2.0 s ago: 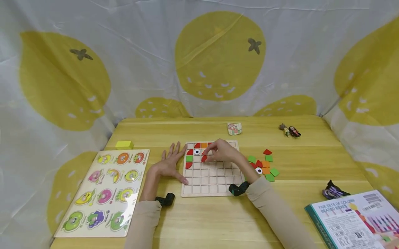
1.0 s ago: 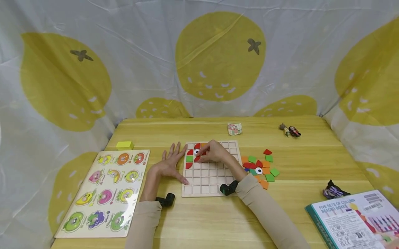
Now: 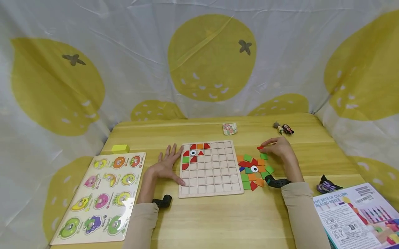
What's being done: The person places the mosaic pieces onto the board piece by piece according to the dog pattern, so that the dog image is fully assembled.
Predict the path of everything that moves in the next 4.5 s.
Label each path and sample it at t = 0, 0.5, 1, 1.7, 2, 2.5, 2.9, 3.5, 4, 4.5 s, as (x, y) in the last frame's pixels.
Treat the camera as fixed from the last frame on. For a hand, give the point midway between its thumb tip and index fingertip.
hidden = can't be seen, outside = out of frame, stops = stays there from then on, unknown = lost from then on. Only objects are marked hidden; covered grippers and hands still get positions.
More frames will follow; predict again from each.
red quarter-circle tile: (261, 148) (227, 151) (194, 167) stops
orange square tile: (241, 158) (241, 158) (241, 158) (241, 158) (241, 158) (241, 158) (241, 158) (242, 152) (235, 147) (200, 165)
right hand: (257, 148) (225, 153) (190, 166) (190, 166) (191, 166) (240, 154) (238, 156) (240, 154) (228, 149) (195, 166)

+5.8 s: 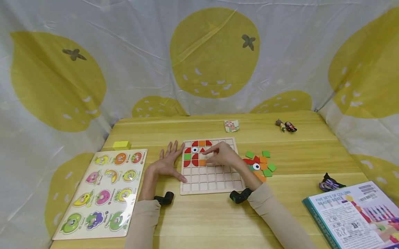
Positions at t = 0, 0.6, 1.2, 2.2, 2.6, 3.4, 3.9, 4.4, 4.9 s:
red quarter-circle tile: (256, 159) (257, 158) (254, 151) (209, 155) stops
red quarter-circle tile: (250, 162) (250, 162) (250, 162) (250, 162) (250, 162) (251, 161) (251, 156) (247, 152) (211, 161)
right hand: (201, 158) (253, 156) (250, 151) (204, 156) (205, 157) (247, 159) (247, 157) (241, 155) (206, 163)

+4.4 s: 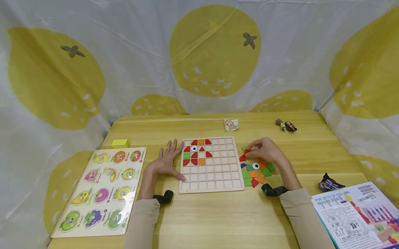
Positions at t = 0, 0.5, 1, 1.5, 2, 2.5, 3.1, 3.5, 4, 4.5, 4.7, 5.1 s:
red quarter-circle tile: (247, 151) (210, 160) stops
red quarter-circle tile: (243, 158) (243, 158) (243, 158) (243, 158) (243, 158) (243, 153) (244, 147) (217, 147) stops
right hand: (241, 154) (205, 162) (204, 162) (203, 161) (241, 147) (240, 154) (238, 149) (213, 149) (212, 148) (213, 147) (232, 147) (251, 164)

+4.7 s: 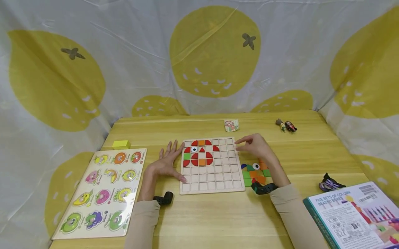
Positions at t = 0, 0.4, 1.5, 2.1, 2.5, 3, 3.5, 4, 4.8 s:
white round eye tile: (256, 166) (256, 165) (208, 148) stops
green square tile: (247, 147) (247, 147) (247, 147) (247, 147) (247, 147) (247, 146) (247, 146) (220, 153) (216, 154)
right hand: (232, 147) (251, 165) (203, 149) (204, 149) (204, 148) (234, 142) (245, 147) (217, 154) (217, 151)

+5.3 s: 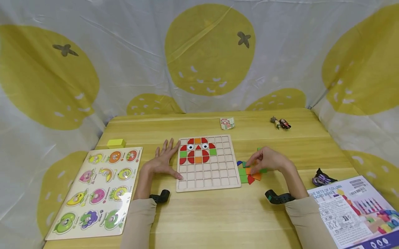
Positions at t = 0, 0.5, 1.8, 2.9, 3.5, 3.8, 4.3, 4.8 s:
red quarter-circle tile: (251, 179) (248, 171) (241, 154) (214, 158) stops
green square tile: (261, 151) (261, 151) (261, 151) (261, 151) (259, 150) (259, 150) (259, 149) (210, 161)
right hand: (245, 169) (246, 172) (238, 155) (211, 159) (247, 150) (251, 146) (258, 150) (209, 162)

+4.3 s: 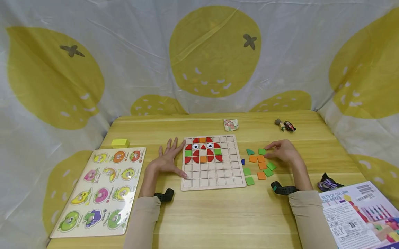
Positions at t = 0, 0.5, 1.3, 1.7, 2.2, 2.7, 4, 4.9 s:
green square tile: (262, 151) (213, 162) (203, 166) stops
green square tile: (247, 172) (247, 172) (247, 172) (247, 172) (249, 167) (248, 158) (204, 174) (204, 174)
green square tile: (250, 181) (250, 181) (250, 181) (250, 181) (250, 181) (250, 181) hidden (249, 172)
right hand: (262, 152) (212, 164) (199, 166) (241, 157) (246, 168) (244, 161) (207, 172) (245, 174)

